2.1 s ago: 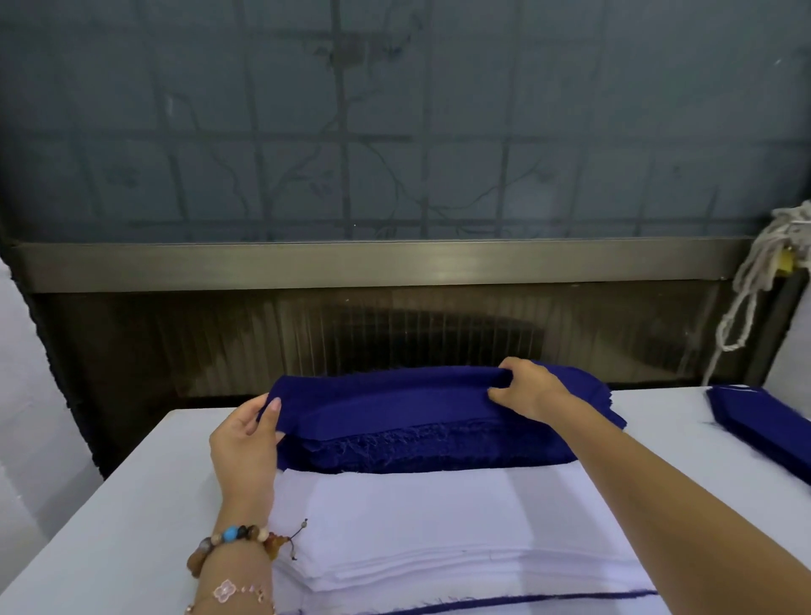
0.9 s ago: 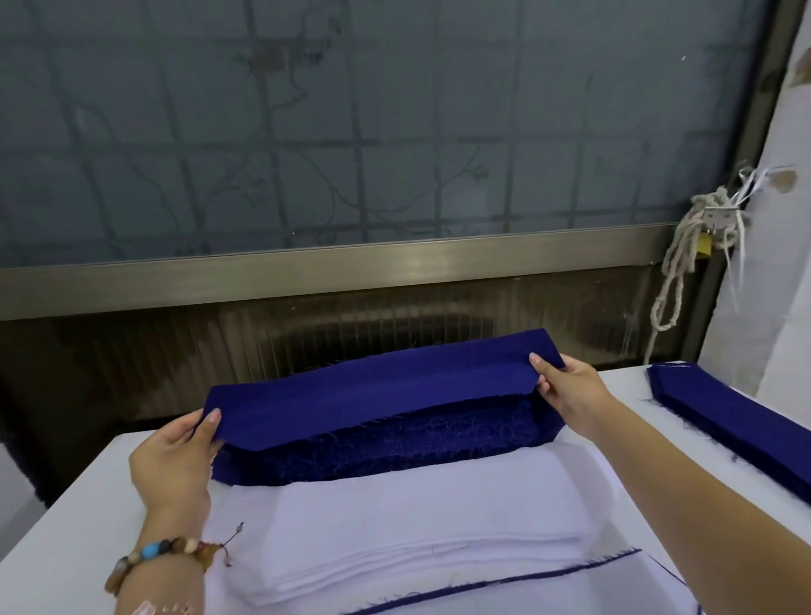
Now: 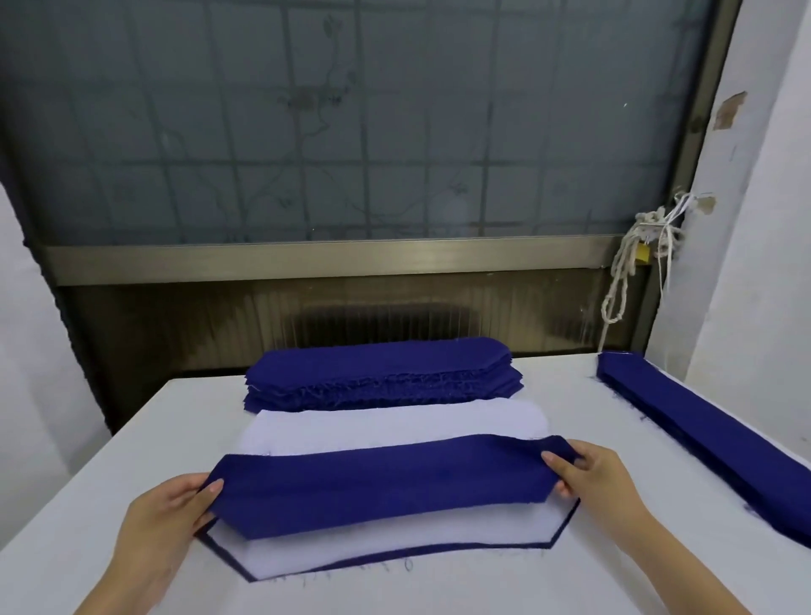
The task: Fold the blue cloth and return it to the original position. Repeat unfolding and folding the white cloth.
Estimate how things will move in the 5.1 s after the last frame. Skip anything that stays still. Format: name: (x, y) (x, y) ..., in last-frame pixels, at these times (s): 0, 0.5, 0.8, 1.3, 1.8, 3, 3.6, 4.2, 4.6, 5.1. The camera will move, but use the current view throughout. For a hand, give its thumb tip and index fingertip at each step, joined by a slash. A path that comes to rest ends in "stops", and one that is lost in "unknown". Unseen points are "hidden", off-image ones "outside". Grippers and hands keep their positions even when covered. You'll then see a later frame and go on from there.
blue cloth strip: (393, 482) (395, 512) (395, 511) (391, 522) (394, 520) (394, 520) (398, 522) (388, 517) stops
left hand: (220, 483)/(224, 483) (229, 504)/(234, 508) (238, 502)/(234, 515) (232, 515)/(230, 518) (227, 515)/(231, 506) (213, 518)/(238, 499) (260, 536)/(267, 526) (301, 422)/(307, 420) (307, 427)/(311, 418) (304, 426)/(285, 405)
right hand: (546, 456)/(539, 454) (549, 481)/(539, 478) (546, 467)/(555, 482) (549, 487)/(557, 490) (553, 478)/(556, 470) (560, 476)/(548, 475) (527, 492)/(523, 488) (436, 421)/(429, 416) (404, 425)/(404, 422) (398, 429)/(403, 421)

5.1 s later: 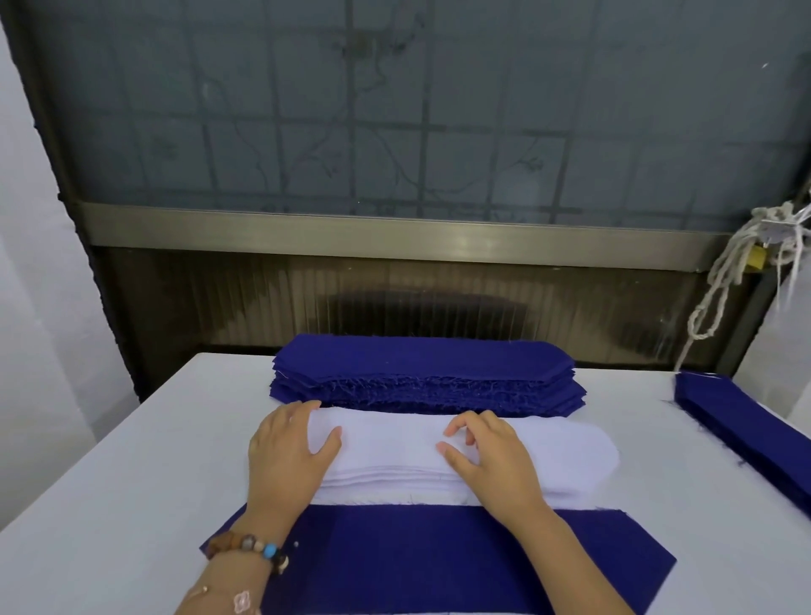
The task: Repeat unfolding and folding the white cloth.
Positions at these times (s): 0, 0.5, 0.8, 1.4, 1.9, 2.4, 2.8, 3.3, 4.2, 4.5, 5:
white cloth strip: (431, 441) (432, 442) (432, 441) (431, 440) (425, 442) (436, 440) (439, 440) (439, 434) (435, 518) (434, 548) (431, 551)
left hand: (333, 424)/(314, 398) (321, 423)/(324, 410) (318, 417)/(317, 429) (305, 419)/(313, 403) (297, 434)/(295, 443) (297, 428)/(283, 440) (299, 430)/(284, 443) (302, 405)/(309, 413) (266, 495)/(268, 518) (266, 516)/(263, 535) (265, 527)/(267, 503)
right hand: (440, 443)/(446, 433) (444, 441)/(446, 435) (444, 442)/(445, 435) (443, 439)/(444, 436) (442, 441)/(441, 385) (490, 435)/(497, 423) (573, 440)/(595, 435) (595, 440)/(600, 433) (625, 536)/(642, 549) (624, 538)/(661, 565) (613, 537)/(622, 513)

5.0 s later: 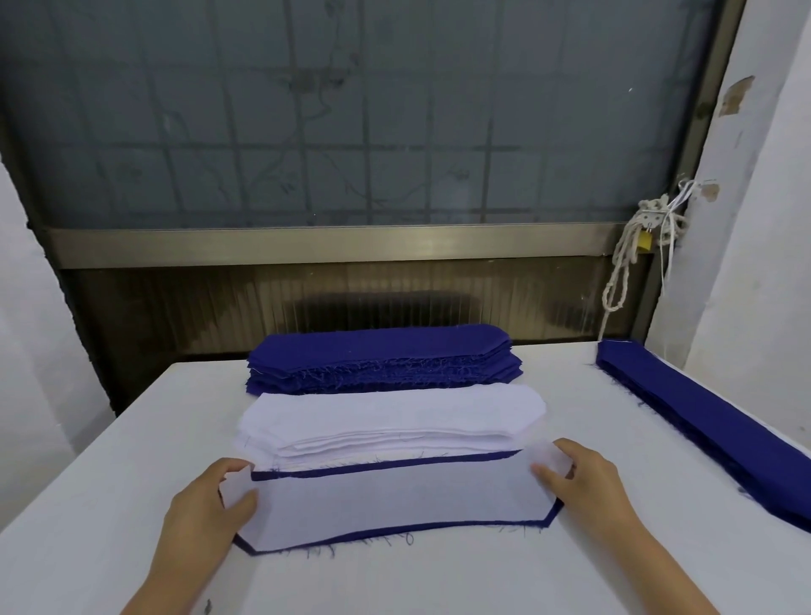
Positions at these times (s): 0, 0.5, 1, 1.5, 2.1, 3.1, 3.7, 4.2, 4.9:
left hand: (252, 493)/(252, 473) (235, 490)/(235, 464) (236, 479)/(238, 465) (209, 501)/(245, 471) (274, 496)/(281, 495) (323, 406)/(298, 378) (267, 398)/(256, 385) (258, 389)/(256, 378) (261, 387)/(264, 397)
right hand: (537, 466)/(544, 448) (546, 468)/(550, 440) (556, 468)/(544, 448) (556, 470)/(545, 461) (523, 469)/(520, 467) (386, 409)/(390, 396) (388, 406)/(386, 392) (388, 410)/(396, 368) (437, 406)/(448, 392)

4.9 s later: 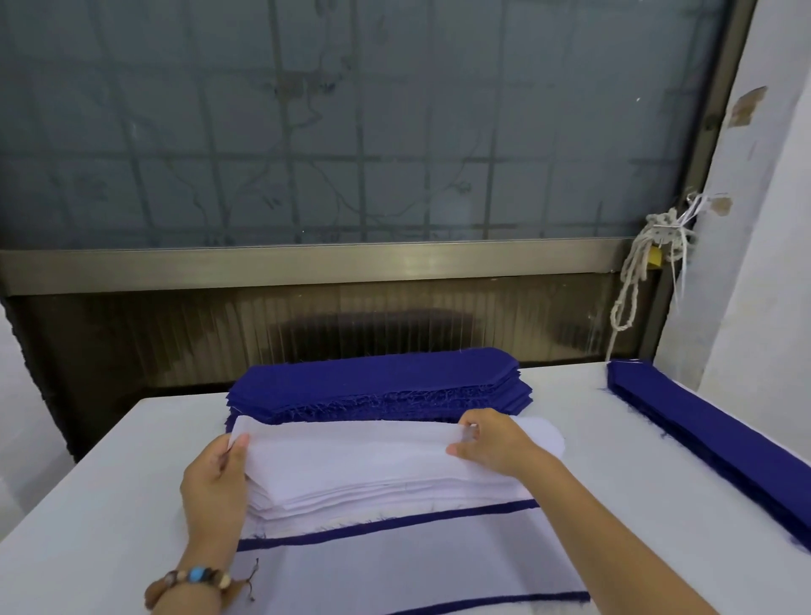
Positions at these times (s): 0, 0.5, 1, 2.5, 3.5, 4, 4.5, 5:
white cloth strip: (397, 450) (398, 447) (401, 450) (402, 529) (405, 558) stops
left hand: (243, 433)/(246, 445) (244, 435)/(250, 459) (253, 434)/(255, 450) (227, 522)/(230, 549) (228, 558)/(230, 532) (224, 561)/(229, 527) (222, 562)/(235, 556) (211, 571)/(228, 555)
right hand: (445, 445)/(455, 427) (520, 427)/(541, 431) (529, 435)/(532, 425) (576, 488)/(576, 498) (569, 509)/(571, 513) (570, 512)/(576, 521) (569, 509)/(573, 511) (570, 508)/(571, 507)

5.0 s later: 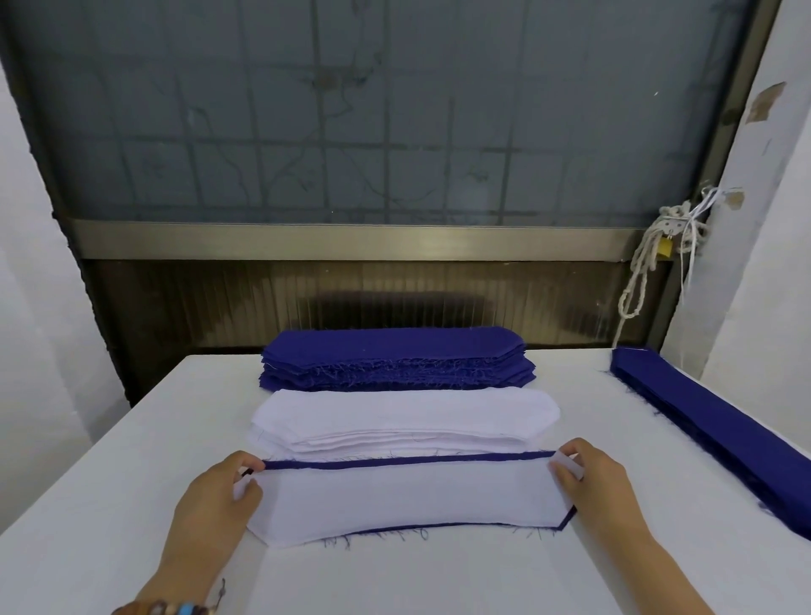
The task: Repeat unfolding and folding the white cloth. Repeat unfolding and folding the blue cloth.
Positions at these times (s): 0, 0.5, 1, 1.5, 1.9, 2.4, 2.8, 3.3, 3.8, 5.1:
left hand: (250, 486)/(263, 475) (248, 478)/(258, 475) (230, 489)/(250, 466) (284, 493)/(281, 498) (300, 380)/(309, 366) (337, 339)/(339, 336) (325, 341)/(309, 324) (321, 347)/(269, 330) (280, 346)/(276, 338) (296, 338)/(290, 330)
right hand: (557, 465)/(559, 464) (564, 467)/(560, 451) (570, 471)/(564, 462) (547, 465)/(545, 471) (463, 381)/(455, 376) (375, 344)/(380, 344) (371, 341)/(382, 322) (373, 341)/(384, 320) (373, 341)/(383, 322) (373, 340)/(377, 321)

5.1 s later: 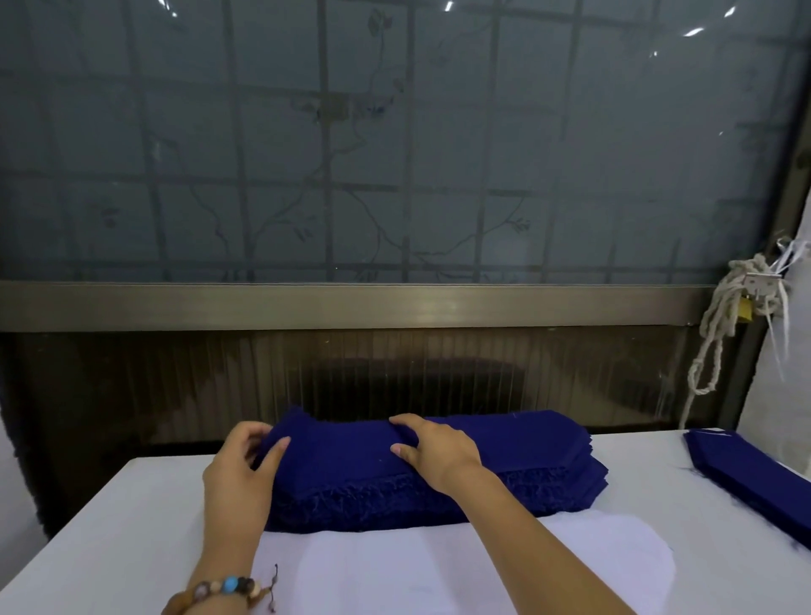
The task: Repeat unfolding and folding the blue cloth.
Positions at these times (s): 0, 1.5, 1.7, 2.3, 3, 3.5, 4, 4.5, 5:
blue cloth strip: (418, 448) (414, 444) (412, 441) (415, 424) outside outside outside outside outside
left hand: (284, 442)/(276, 431) (252, 442)/(245, 437) (254, 442)/(246, 440) (234, 415)/(228, 409) outside outside outside outside outside
right hand: (391, 439)/(393, 409) (519, 430)/(536, 426) (541, 429)/(561, 426) (584, 408)/(583, 401) (695, 595)/(690, 610) outside outside outside outside

